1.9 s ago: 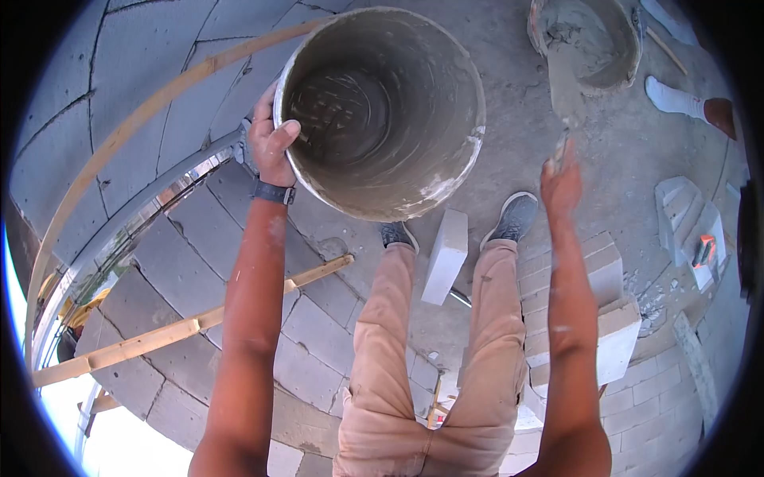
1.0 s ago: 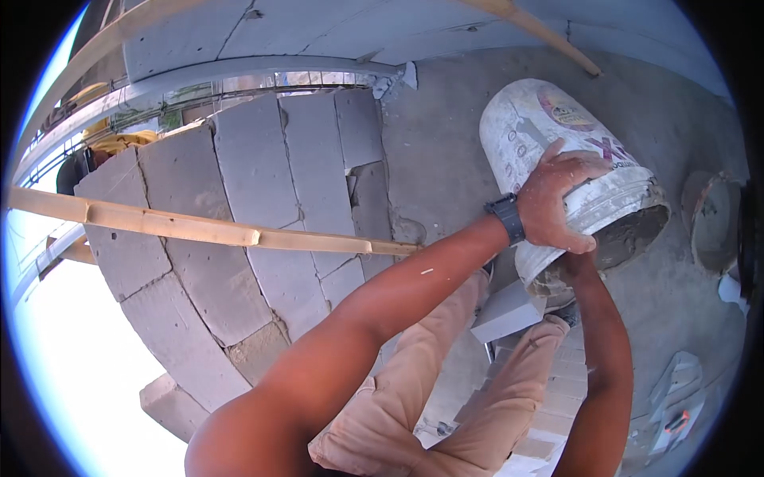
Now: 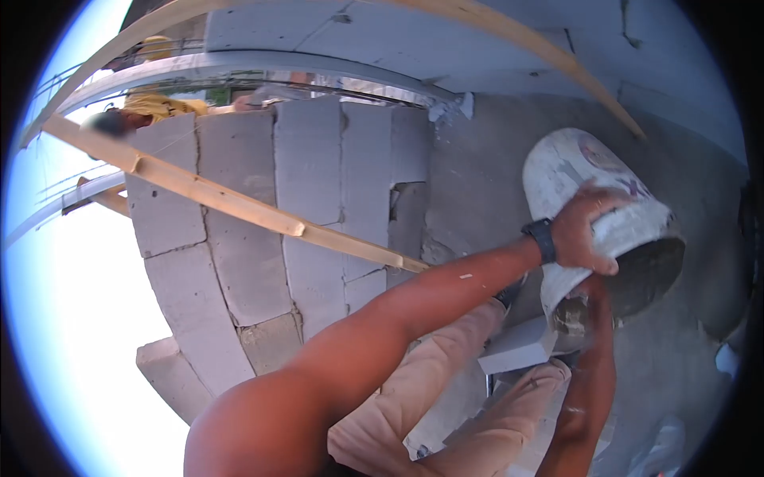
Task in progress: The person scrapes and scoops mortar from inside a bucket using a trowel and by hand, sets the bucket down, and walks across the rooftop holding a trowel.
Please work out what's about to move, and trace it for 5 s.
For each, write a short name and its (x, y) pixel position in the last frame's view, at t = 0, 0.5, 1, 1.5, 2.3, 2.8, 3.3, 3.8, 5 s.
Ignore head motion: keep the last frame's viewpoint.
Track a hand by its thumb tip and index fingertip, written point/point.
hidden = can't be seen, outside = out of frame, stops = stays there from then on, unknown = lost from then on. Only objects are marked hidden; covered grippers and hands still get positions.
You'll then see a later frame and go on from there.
white mortar-stained bucket: (600, 229) (625, 242) (632, 241) (618, 246) (608, 242) (614, 246) (633, 257) (623, 244) hidden
wooden-handled trowel: hidden (655, 305) (680, 330) (601, 213) (585, 273) (573, 305) (698, 338) (607, 397) hidden
left hand: (607, 274)/(629, 201) (627, 235)/(626, 178) (639, 219)/(635, 171) (617, 229)/(618, 172) (618, 275)/(641, 208) (621, 274)/(637, 208) (639, 243)/(640, 188) (617, 244)/(609, 194) unknown
right hand: (562, 276)/(565, 261) (628, 382)/(628, 352) (640, 364)/(657, 364) (606, 248)/(610, 231) (595, 257)/(599, 248) (568, 296)/(568, 280) (654, 380)/(669, 367) (572, 415)/(595, 414) outside

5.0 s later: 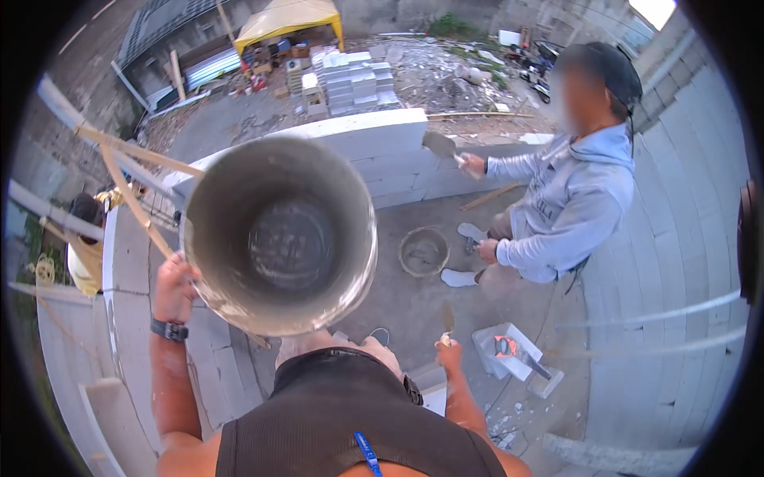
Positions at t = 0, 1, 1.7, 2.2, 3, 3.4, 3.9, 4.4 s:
white mortar-stained bucket: (281, 236) (254, 41) (254, 31) (201, 8) (164, 63) stops
wooden-handled trowel: (448, 322) (328, 101) (299, 68) (243, 32) (311, 55) (311, 56) (309, 59) (319, 59)
left hand: (185, 269)/(191, 258) (233, 70)/(229, 76) (241, 59)/(240, 64) (198, 34)/(202, 34) (240, 84)/(243, 85) (249, 94)/(252, 97) (249, 95)/(251, 97) (268, 97)/(270, 98)
right hand: (436, 342)/(440, 345) (314, 126)/(328, 129) (294, 77)/(298, 84) (246, 44)/(248, 49) (306, 70)/(309, 75) (307, 71)/(310, 77) (304, 77)/(308, 81) (298, 92)/(306, 91)

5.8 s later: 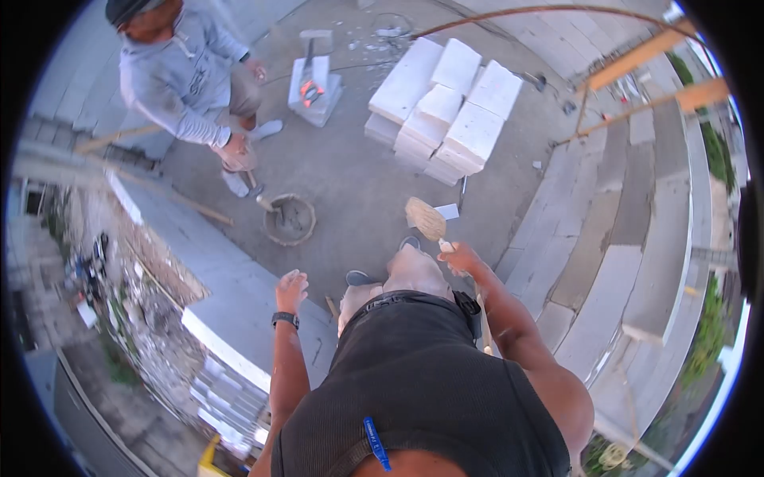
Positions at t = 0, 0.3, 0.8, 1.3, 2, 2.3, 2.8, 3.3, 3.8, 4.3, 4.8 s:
wooden-handled trowel: (427, 222) (484, 249) (500, 261) (498, 248) (578, 190) (593, 162) (608, 110) (651, 133) (666, 156) (620, 110) (674, 114)
left hand: (300, 275)/(298, 270) (348, 257)/(348, 243) (422, 218)/(409, 215) (374, 179)/(366, 179) (464, 165)/(466, 161) (494, 138)/(487, 138) (504, 79)/(504, 81) (569, 81)/(566, 83) (559, 74)/(560, 80) (590, 84)/(587, 84) (586, 80)/(584, 80)
right hand: (439, 257)/(445, 257) (480, 264)/(483, 275) (499, 277)/(502, 284) (496, 258)/(496, 268) (567, 207)/(566, 215) (583, 171)/(581, 180) (604, 113)/(607, 120) (643, 118)/(645, 125) (654, 133)/(654, 142) (615, 96)/(617, 103) (668, 101)/(662, 103)

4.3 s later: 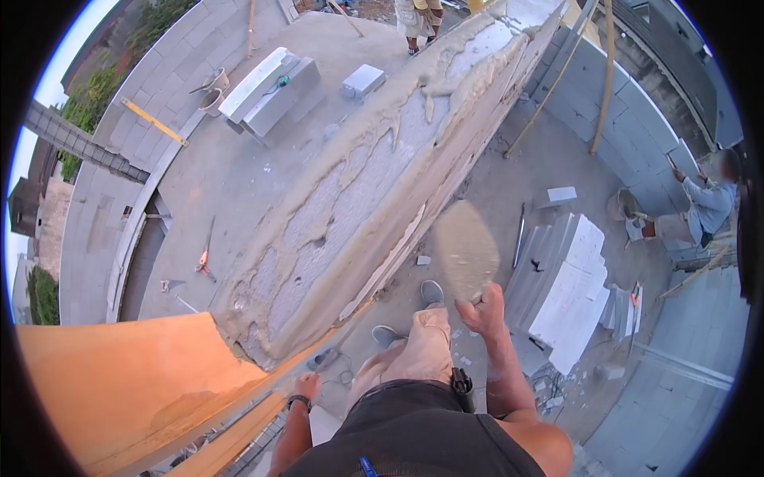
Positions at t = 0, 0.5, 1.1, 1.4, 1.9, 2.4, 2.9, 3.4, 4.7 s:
wooden-handled trowel: (467, 254) (502, 126) (460, 282) (445, 322) (420, 349) (395, 374) (407, 372) (322, 318) (249, 279)
left hand: (317, 374)/(317, 374) (329, 380)/(331, 380) (352, 388)/(350, 385) (325, 415)/(326, 412) (316, 424)/(317, 422) (361, 414)/(361, 411) (368, 409)/(366, 405) (326, 386)/(324, 382) (271, 403)/(276, 408)
right hand: (457, 295)/(462, 277) (542, 186)/(493, 206) (492, 325)/(491, 331) (452, 353)/(463, 347) (387, 395)/(394, 387) (394, 390)/(398, 370) (407, 384)/(413, 375) (331, 343)/(336, 339) (254, 287)/(261, 283)

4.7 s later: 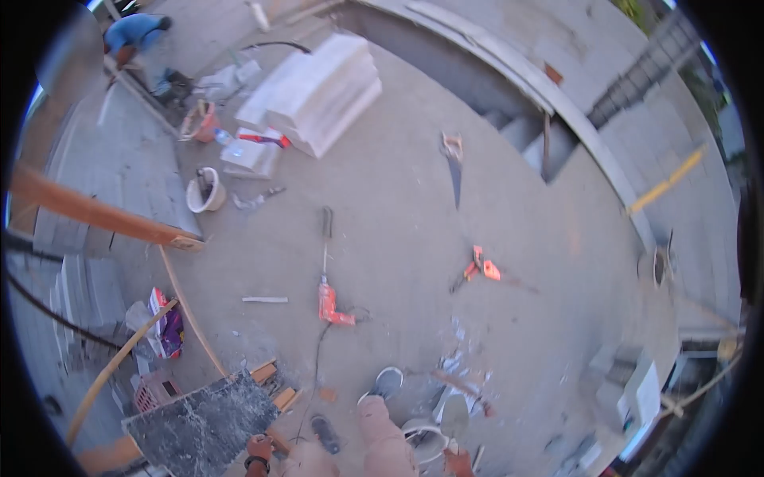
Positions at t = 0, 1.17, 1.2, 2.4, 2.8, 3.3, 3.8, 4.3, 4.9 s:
wooden-handled trowel: (454, 420) (567, 392) (566, 396) (648, 390) (659, 406) (655, 421) (658, 424) (663, 439) (681, 410)
left hand: (269, 438)/(261, 435) (481, 196)/(485, 196) (487, 196)/(491, 195) (686, 280)/(684, 278) (679, 305)/(675, 302) (684, 336)/(682, 333) (700, 366)/(699, 362) stops
right hand: (443, 447)/(445, 450) (560, 395)/(550, 406) (559, 397)/(548, 408) (650, 379)/(642, 384) (662, 394)/(659, 396) (658, 415)/(656, 414) (660, 424)/(659, 421) (664, 439)/(663, 438) (680, 413)/(680, 412)

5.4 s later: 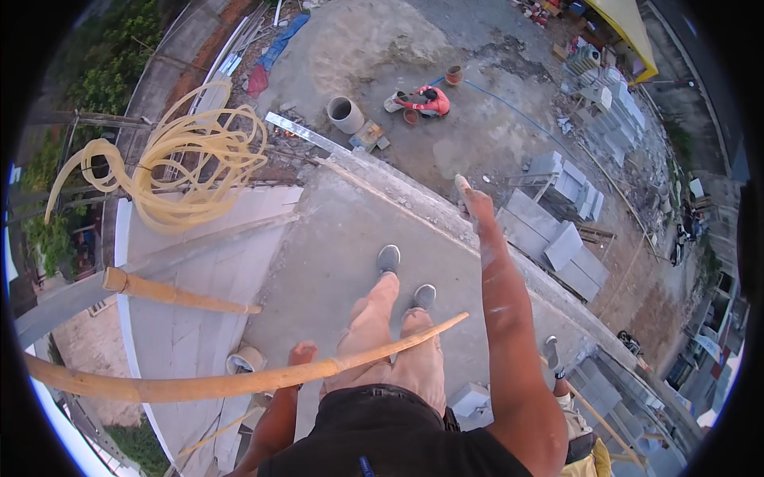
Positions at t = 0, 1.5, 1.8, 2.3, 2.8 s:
wooden-handled trowel: (451, 165) (474, 295) (486, 320) (474, 362) (429, 379)
left hand: (316, 350)/(311, 342) (335, 345)/(334, 339) (338, 342)/(337, 337) (338, 316)/(339, 312) (341, 307)/(342, 305)
right hand: (464, 182)/(463, 197) (467, 298)/(468, 304) (482, 322)/(483, 325) (469, 361)/(467, 366) (420, 375)/(422, 376)

